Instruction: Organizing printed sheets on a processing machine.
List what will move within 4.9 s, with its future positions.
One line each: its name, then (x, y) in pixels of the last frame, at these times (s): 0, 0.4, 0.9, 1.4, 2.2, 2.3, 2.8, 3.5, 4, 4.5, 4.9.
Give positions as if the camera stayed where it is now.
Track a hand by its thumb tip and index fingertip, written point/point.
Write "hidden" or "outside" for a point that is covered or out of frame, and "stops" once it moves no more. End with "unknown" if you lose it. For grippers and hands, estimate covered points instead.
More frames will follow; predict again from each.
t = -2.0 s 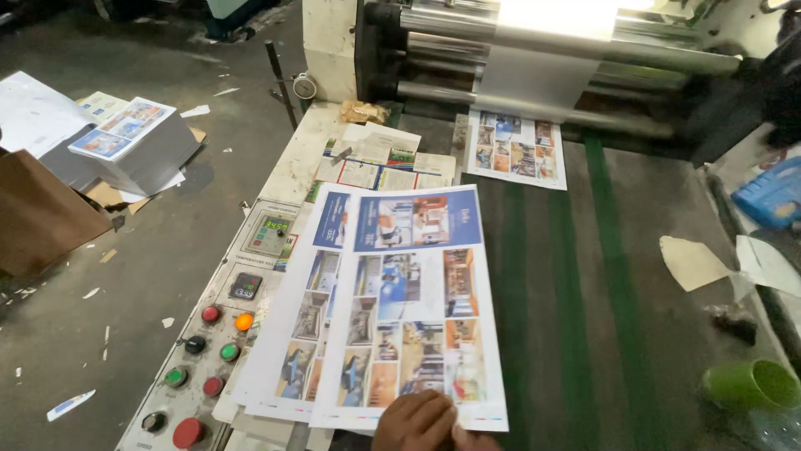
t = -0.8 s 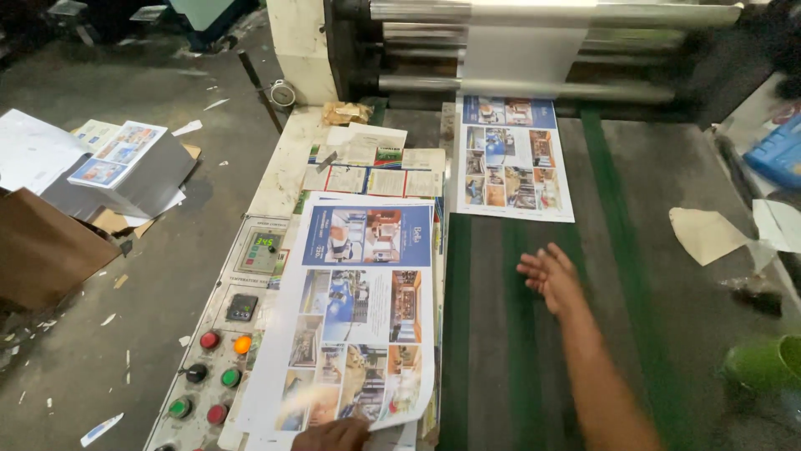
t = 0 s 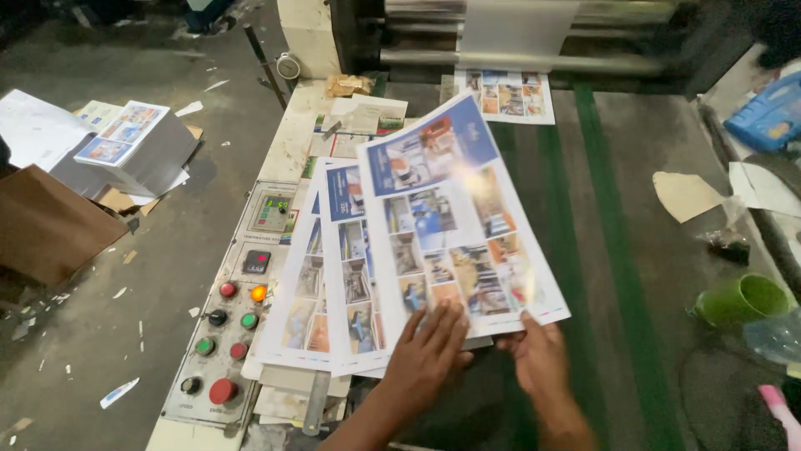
printed brochure sheet: (457, 215) (522, 174) (514, 112) (514, 112) (514, 112) (514, 112) hidden hidden hidden hidden hidden
printed brochure sheet: (353, 263) (381, 261) (384, 246) (516, 247) (525, 147) (526, 147) (555, 112) (555, 112) (555, 112) (555, 112) hidden
printed brochure sheet: hidden (357, 261) (357, 261) (357, 261) (357, 261) (357, 261) (361, 266) (515, 267) (523, 198) (525, 166) (525, 166)
printed brochure sheet: hidden hidden hidden hidden hidden hidden hidden (361, 264) (369, 252) (386, 249) (472, 315)
left hand: (467, 355)/(460, 319) (384, 386)/(372, 344) (366, 367)/(372, 349) (314, 339)/(305, 324) unknown
right hand: (525, 314)/(517, 303) (566, 241)/(565, 231) (522, 228)/(527, 219) (557, 347)/(552, 340) (534, 223)/(533, 220) (534, 229)/(534, 228) (516, 355)/(509, 344) (565, 359)/(561, 348) (556, 266)/(553, 258) (496, 325)/(488, 308) (548, 403)/(540, 392)

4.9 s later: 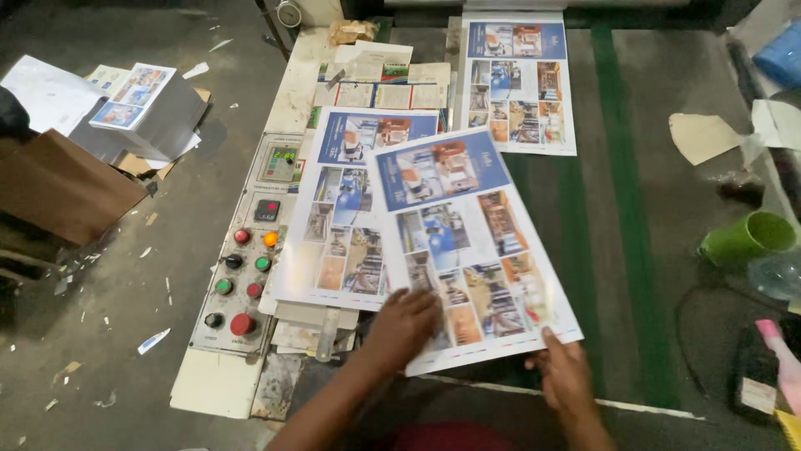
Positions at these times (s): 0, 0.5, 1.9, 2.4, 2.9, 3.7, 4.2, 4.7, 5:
printed brochure sheet: (469, 248) (538, 235) (506, 306) (553, 314) (546, 271) (573, 150) stops
printed brochure sheet: (344, 207) (369, 207) (361, 207) (361, 207) (361, 207) (361, 205) (434, 269) (541, 252) (542, 212)
printed brochure sheet: hidden hidden hidden hidden hidden hidden (357, 286) (357, 286) (390, 224)
left hand: (434, 328)/(436, 309) (379, 310)/(382, 300) (210, 317)/(199, 326) (214, 324)/(203, 328) (373, 330)/(361, 291) (364, 307)/(368, 298) (467, 368)/(466, 352) (393, 319)/(386, 288) (389, 317)/(390, 286)
right hand: (545, 330)/(538, 322) (588, 329)/(583, 322) (606, 385)/(607, 365) (608, 395)/(607, 380) (566, 332)/(561, 323) (548, 304)/(547, 290) (487, 343)/(473, 336) (585, 332)/(583, 324) (578, 291)/(575, 282)

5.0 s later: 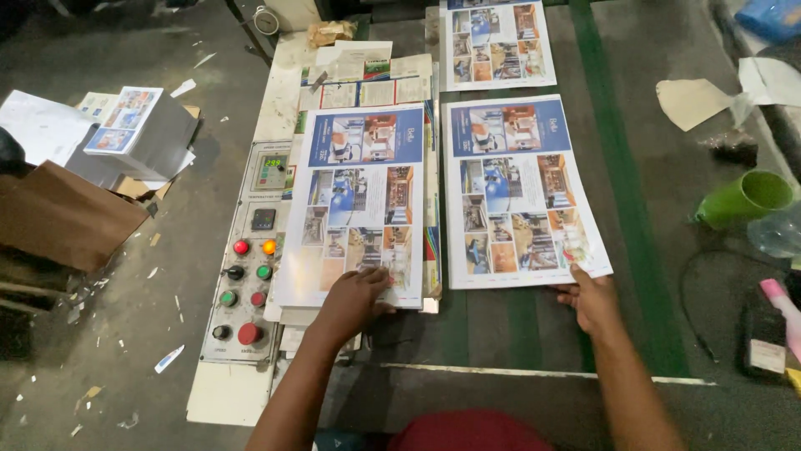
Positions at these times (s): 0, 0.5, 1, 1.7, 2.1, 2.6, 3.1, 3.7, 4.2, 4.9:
printed brochure sheet: (521, 188) (506, 117) (506, 117) (506, 117) (506, 117) (506, 117) (506, 117) hidden hidden hidden
printed brochure sheet: (357, 200) (346, 191) (431, 266) (533, 231) (517, 191) (511, 137) (494, 61) (481, 16) stops
printed brochure sheet: hidden (397, 273) (397, 273) (397, 273) (362, 196) (360, 183) (359, 142) (406, 176) (520, 177) (496, 85)
left hand: (389, 311)/(387, 281) (369, 282)/(369, 282) (483, 345)/(480, 332) (407, 311)/(398, 276) (399, 294)/(399, 290) (396, 294)/(397, 290) (394, 276)/(393, 270) (472, 294)/(472, 278) (406, 303)/(394, 270) (383, 275)/(384, 265)
right hand: (573, 266)/(570, 258) (548, 220)/(544, 213) (511, 311)/(500, 311) (600, 319)/(593, 312) (576, 275)/(570, 270) (566, 215)/(560, 212) (545, 134)/(542, 134) (504, 279)/(496, 267) (603, 258)/(601, 245) (540, 228)/(544, 218)

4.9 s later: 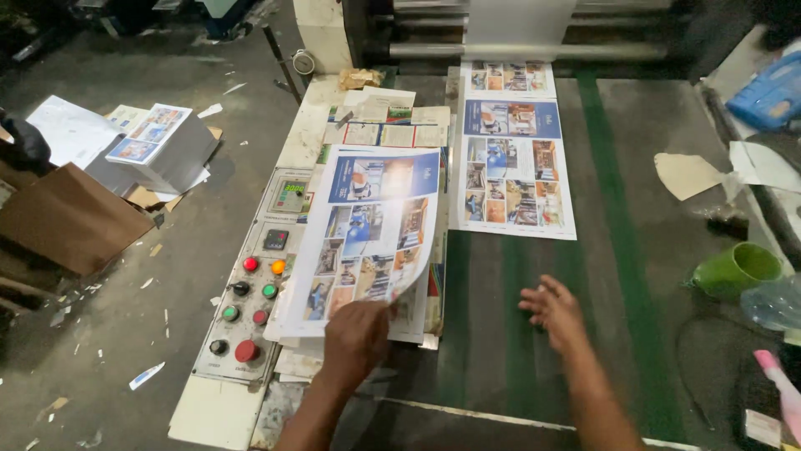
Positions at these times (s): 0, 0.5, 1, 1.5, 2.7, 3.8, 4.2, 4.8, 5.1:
printed brochure sheet: (367, 232) (464, 300) (539, 284) (521, 217) (469, 99) (469, 99) (469, 99) hidden hidden
printed brochure sheet: (411, 313) (411, 313) (411, 313) (371, 239) (417, 258) (513, 179) (522, 145) stops
printed brochure sheet: hidden hidden hidden hidden (320, 246) (363, 224) (394, 257) (547, 281) (537, 233)
printed brochure sheet: hidden hidden hidden hidden hidden hidden (313, 241) (313, 241) (381, 220)
left hand: (385, 318)/(388, 308) (466, 383)/(463, 367) (398, 347)/(395, 329) (393, 335)/(389, 337) (478, 369)/(477, 348) (392, 310)/(393, 304) (463, 362)/(463, 347) (413, 341)/(400, 304) (408, 324)/(407, 317)
right hand: (540, 288)/(545, 277) (537, 369)/(526, 364) (600, 371)/(597, 362) (566, 293)/(561, 286) (505, 346)/(495, 338) (559, 249)/(554, 247) (492, 350)/(479, 337) (612, 389)/(610, 375) (586, 343)/(583, 331)

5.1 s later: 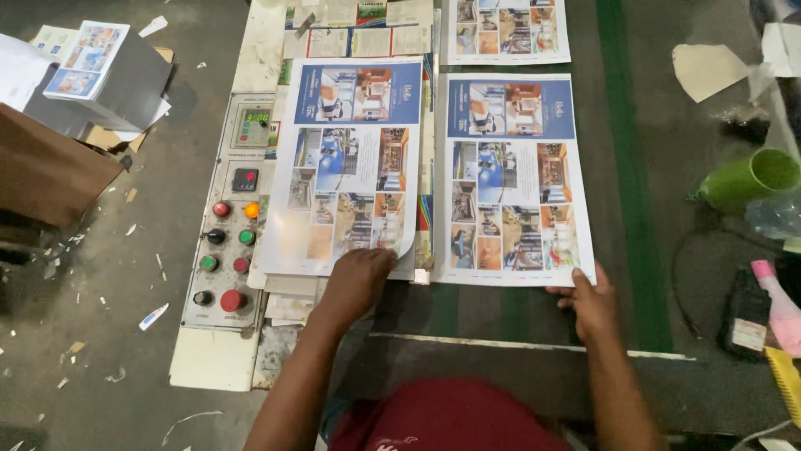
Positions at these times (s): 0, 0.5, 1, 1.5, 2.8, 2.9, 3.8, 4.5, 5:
printed brochure sheet: (514, 175) (503, 143) (503, 143) (503, 143) (503, 143) (503, 143) hidden hidden hidden
printed brochure sheet: (347, 163) (334, 171) (444, 245) (531, 276) (472, 177) stops
printed brochure sheet: hidden (381, 250) (381, 250) (344, 198) (407, 314) (435, 320) (490, 264) (397, 180) (397, 180)
printed brochure sheet: hidden hidden hidden hidden (285, 228) (285, 228) (315, 241) (330, 316) (485, 277)
left hand: (391, 270)/(389, 263) (351, 236)/(344, 240) (465, 349)/(465, 328) (374, 294)/(371, 272) (460, 371)/(462, 352) (439, 345)/(442, 330) (369, 309)/(370, 302) (425, 387)/(423, 367) (197, 285)/(181, 292)
right hand: (575, 269)/(573, 257) (574, 266)/(590, 251) (505, 321)/(494, 308) (596, 354)/(595, 337) (481, 338)/(469, 335) (519, 345)/(516, 331) (563, 309)/(559, 298) (460, 351)/(451, 346) (590, 368)/(592, 342)

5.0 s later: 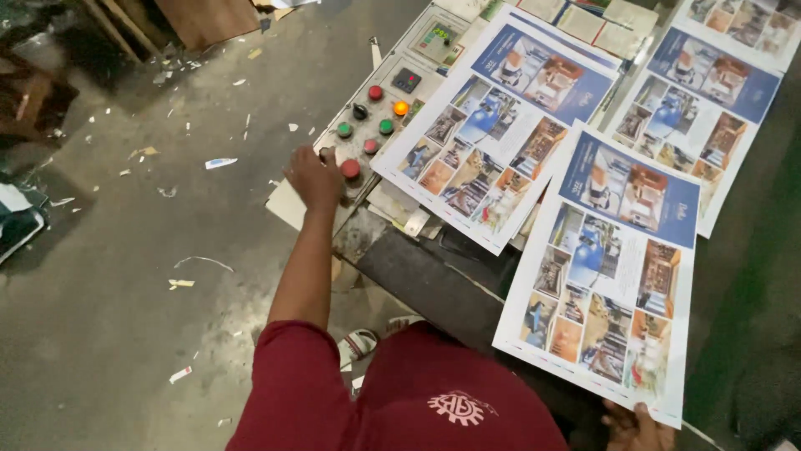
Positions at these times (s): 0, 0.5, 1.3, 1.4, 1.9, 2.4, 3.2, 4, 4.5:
printed brochure sheet: (607, 269) (648, 277) (669, 182) (669, 182) (669, 182) (669, 182) (669, 182) hidden hidden
printed brochure sheet: (498, 129) (498, 129) (497, 128) (513, 142) (594, 248) (655, 291) (784, 121) stops
printed brochure sheet: hidden hidden (488, 235) (488, 235) (488, 235) (514, 131) (531, 197) (618, 292) (622, 273)
printed brochure sheet: hidden hidden hidden hidden hidden hidden (461, 135) (461, 135) (533, 137)
black control knob: (327, 155) (321, 168) (315, 177) stops
left hand: (333, 152)/(319, 152) (328, 168)/(318, 167) (458, 227)/(463, 218) (495, 246)/(501, 234) (510, 274)/(517, 257) (488, 237)/(491, 222) (531, 306)/(538, 296) (485, 267)/(496, 221) (495, 214)/(499, 210)
right hand: (640, 404)/(652, 384) (649, 416)/(652, 404) (630, 341)/(634, 329) (606, 340)/(605, 323) (611, 366)/(608, 357) (645, 418)/(648, 408) (595, 353)/(595, 337) (652, 425)/(648, 415) (639, 400)/(633, 392)

